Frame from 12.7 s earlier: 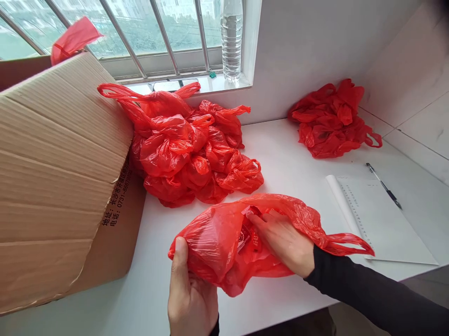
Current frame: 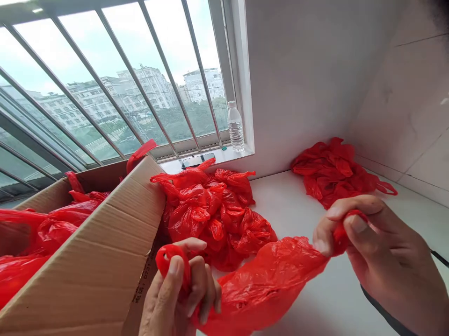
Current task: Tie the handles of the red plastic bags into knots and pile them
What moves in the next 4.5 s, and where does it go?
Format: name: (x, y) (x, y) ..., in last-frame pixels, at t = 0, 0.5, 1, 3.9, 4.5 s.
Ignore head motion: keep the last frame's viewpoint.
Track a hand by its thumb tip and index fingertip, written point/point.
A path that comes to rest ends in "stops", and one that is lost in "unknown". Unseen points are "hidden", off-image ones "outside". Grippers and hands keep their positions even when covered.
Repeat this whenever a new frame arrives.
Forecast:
red plastic bag: (263, 285) (271, 278) (274, 272) (273, 275) (251, 289)
right hand: (345, 218)/(330, 221) (285, 230)/(280, 244) (253, 281)/(243, 253) (261, 210)/(264, 221) (263, 216)/(262, 212)

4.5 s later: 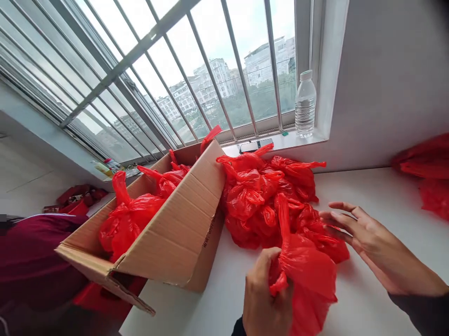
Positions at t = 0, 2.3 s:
red plastic bag: (305, 275) (234, 242)
right hand: (331, 210)/(328, 206) (403, 308)/(393, 297)

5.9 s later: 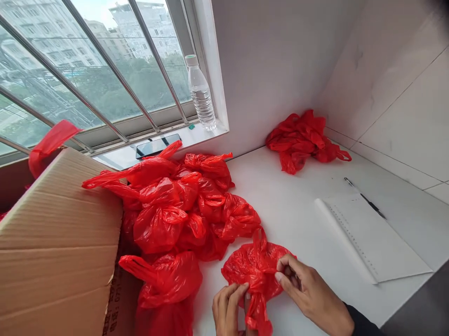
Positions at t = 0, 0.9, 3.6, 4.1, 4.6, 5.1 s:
red plastic bag: (257, 273) (257, 267) (257, 294) (261, 303) (268, 311) (261, 306)
left hand: (243, 296)/(245, 285) (253, 289)/(256, 283) (236, 315)/(234, 302) (228, 318)/(223, 297) (231, 317)/(217, 289) (222, 325)/(214, 307)
right hand: (277, 271)/(282, 279) (284, 267)/(272, 263) (300, 285)/(287, 291) (280, 265)/(271, 273) (284, 272)/(272, 280) (273, 267)/(269, 272)

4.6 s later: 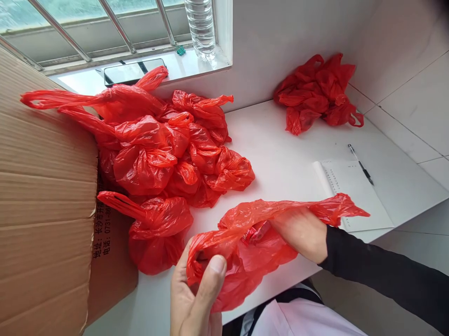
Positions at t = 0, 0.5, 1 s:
left hand: (213, 251)/(200, 230) (204, 257)/(196, 244) (215, 254)/(216, 275)
right hand: (267, 220)/(255, 226) (257, 217)/(253, 220) (256, 230)/(257, 228)

